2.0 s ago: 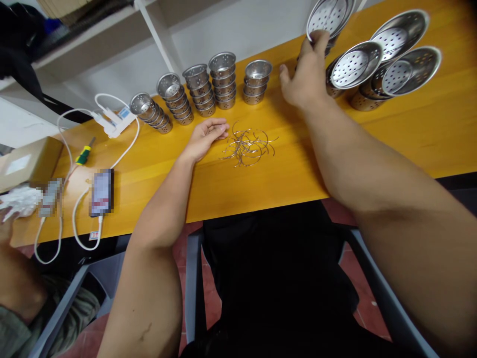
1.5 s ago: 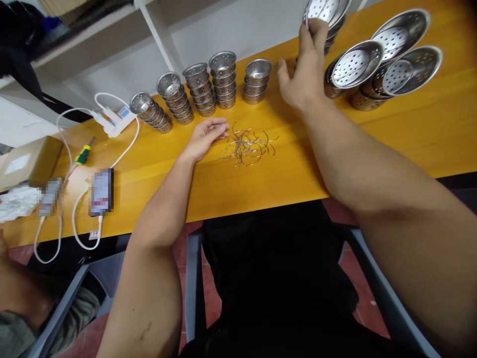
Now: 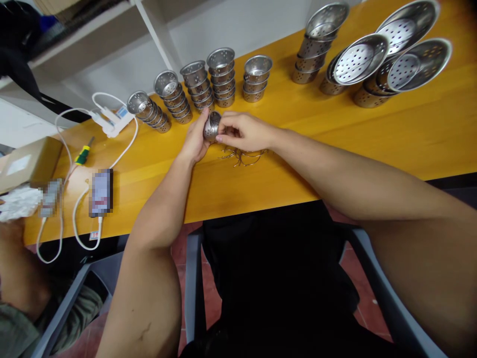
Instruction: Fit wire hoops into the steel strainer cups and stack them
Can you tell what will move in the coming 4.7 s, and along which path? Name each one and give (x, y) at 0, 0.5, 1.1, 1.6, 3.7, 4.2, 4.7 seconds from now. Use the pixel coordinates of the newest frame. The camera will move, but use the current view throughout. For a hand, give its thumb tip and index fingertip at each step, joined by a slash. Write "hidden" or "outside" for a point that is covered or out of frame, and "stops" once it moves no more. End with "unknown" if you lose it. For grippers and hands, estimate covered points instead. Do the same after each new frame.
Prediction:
perforated steel strainer cup: (212, 126) (213, 127) (210, 120) (215, 120) (259, 57) stops
left hand: (198, 100)/(216, 121) (205, 103)/(219, 123) (195, 98)/(212, 114) (204, 106)/(215, 118) (216, 104)/(223, 120) stops
right hand: (212, 142)/(222, 138) (209, 137)/(224, 131) (215, 131)/(229, 127) (215, 134)/(219, 121) (297, 68)/(302, 29) (293, 65)/(302, 29) (287, 66)/(293, 39)

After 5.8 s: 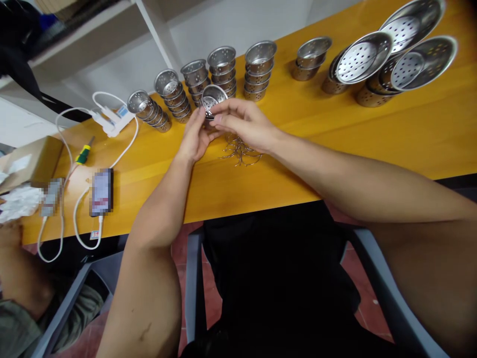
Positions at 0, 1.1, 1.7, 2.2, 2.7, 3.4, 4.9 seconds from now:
perforated steel strainer cup: (214, 99) (218, 121) (219, 121) (214, 120) (213, 120) (211, 114) (251, 43)
perforated steel strainer cup: (210, 114) (208, 133) (211, 136) (209, 134) (209, 133) (210, 130) (217, 132)
left hand: (202, 99)/(214, 108) (206, 100)/(223, 115) (215, 111)/(223, 116) (212, 109)/(218, 116) (203, 101)/(219, 117) (206, 103)/(213, 115) (224, 120)/(224, 119)
right hand: (203, 119)/(212, 110) (223, 140)/(221, 135) (220, 139)/(224, 128) (218, 133)/(223, 134) unknown

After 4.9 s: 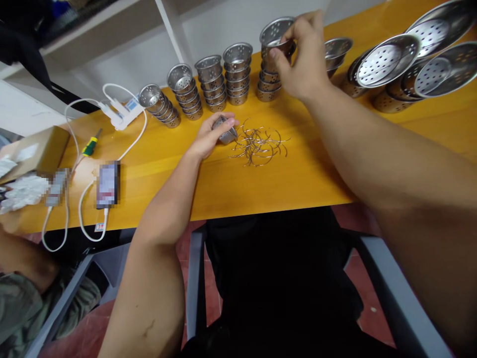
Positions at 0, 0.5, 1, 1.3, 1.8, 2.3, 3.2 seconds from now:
perforated steel strainer cup: (227, 130) (226, 130) (226, 130) (223, 123) (221, 121) stops
left hand: (235, 118)/(234, 116) (235, 118)/(234, 117) (234, 117)/(232, 117) (237, 128)/(228, 114) (227, 110)/(225, 117) (207, 94)/(230, 123) (204, 92)/(229, 127)
right hand: (278, 62)/(277, 44) (275, 71)/(274, 51) (269, 94)/(283, 62) (259, 83)/(280, 72) (223, 127)/(222, 124) (225, 138)/(225, 135) (220, 138)/(230, 135)

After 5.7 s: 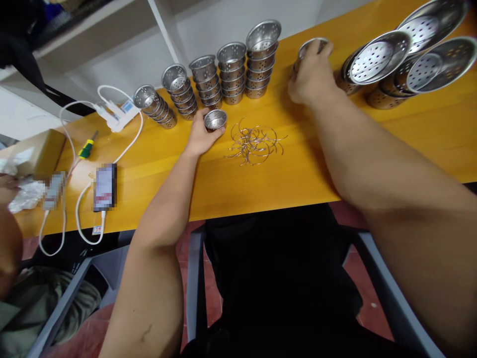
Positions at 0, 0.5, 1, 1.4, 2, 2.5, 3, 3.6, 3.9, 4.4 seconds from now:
perforated steel strainer cup: (312, 50) (289, 47) (258, 43) (215, 108) (215, 108) (217, 111) (217, 114) (217, 109) (211, 106) (208, 105)

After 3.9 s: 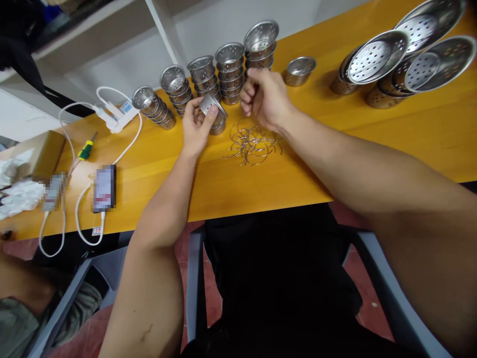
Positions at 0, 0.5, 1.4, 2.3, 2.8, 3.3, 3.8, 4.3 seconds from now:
perforated steel strainer cup: (209, 106) (206, 106) (214, 115) (216, 116) (216, 116) hidden hidden hidden
perforated steel strainer cup: (300, 72) (300, 72) (300, 72) (292, 70) (297, 22) (215, 108) stops
left hand: (210, 111)/(208, 97) (213, 114)/(201, 93) (223, 124)/(210, 104) (218, 124)/(208, 103) (213, 118)/(201, 96) (225, 123)/(211, 89) (228, 127)/(215, 91) (229, 126)/(217, 91)
right hand: (238, 64)/(249, 92) (227, 129)/(242, 127) (222, 129)/(222, 119) (277, 80)/(284, 54) (284, 55)/(279, 47) (207, 123)/(212, 119) (218, 123)/(228, 119) (213, 120)/(233, 119)

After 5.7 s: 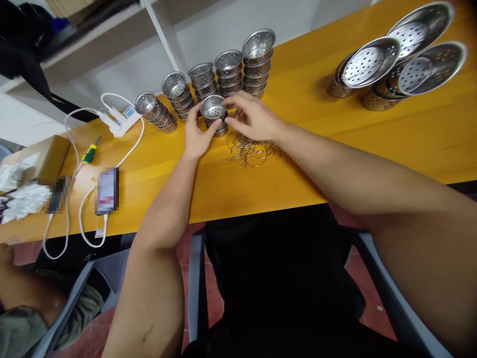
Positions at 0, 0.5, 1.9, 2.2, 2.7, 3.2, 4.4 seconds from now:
perforated steel strainer cup: (221, 130) (221, 130) (226, 126) (228, 127) (282, 24) (288, 80) (285, 87)
perforated steel strainer cup: hidden hidden (226, 120) (227, 121) (292, 20) (292, 71) (288, 77)
perforated steel strainer cup: (213, 109) (215, 112) (225, 110) (226, 111) (311, 15) (299, 58) (293, 61)
right hand: (219, 125)/(220, 109) (220, 123)/(217, 118) (219, 142)/(216, 112) (220, 142)/(218, 119) (273, 49)/outside (280, 93)/(293, 63) unknown

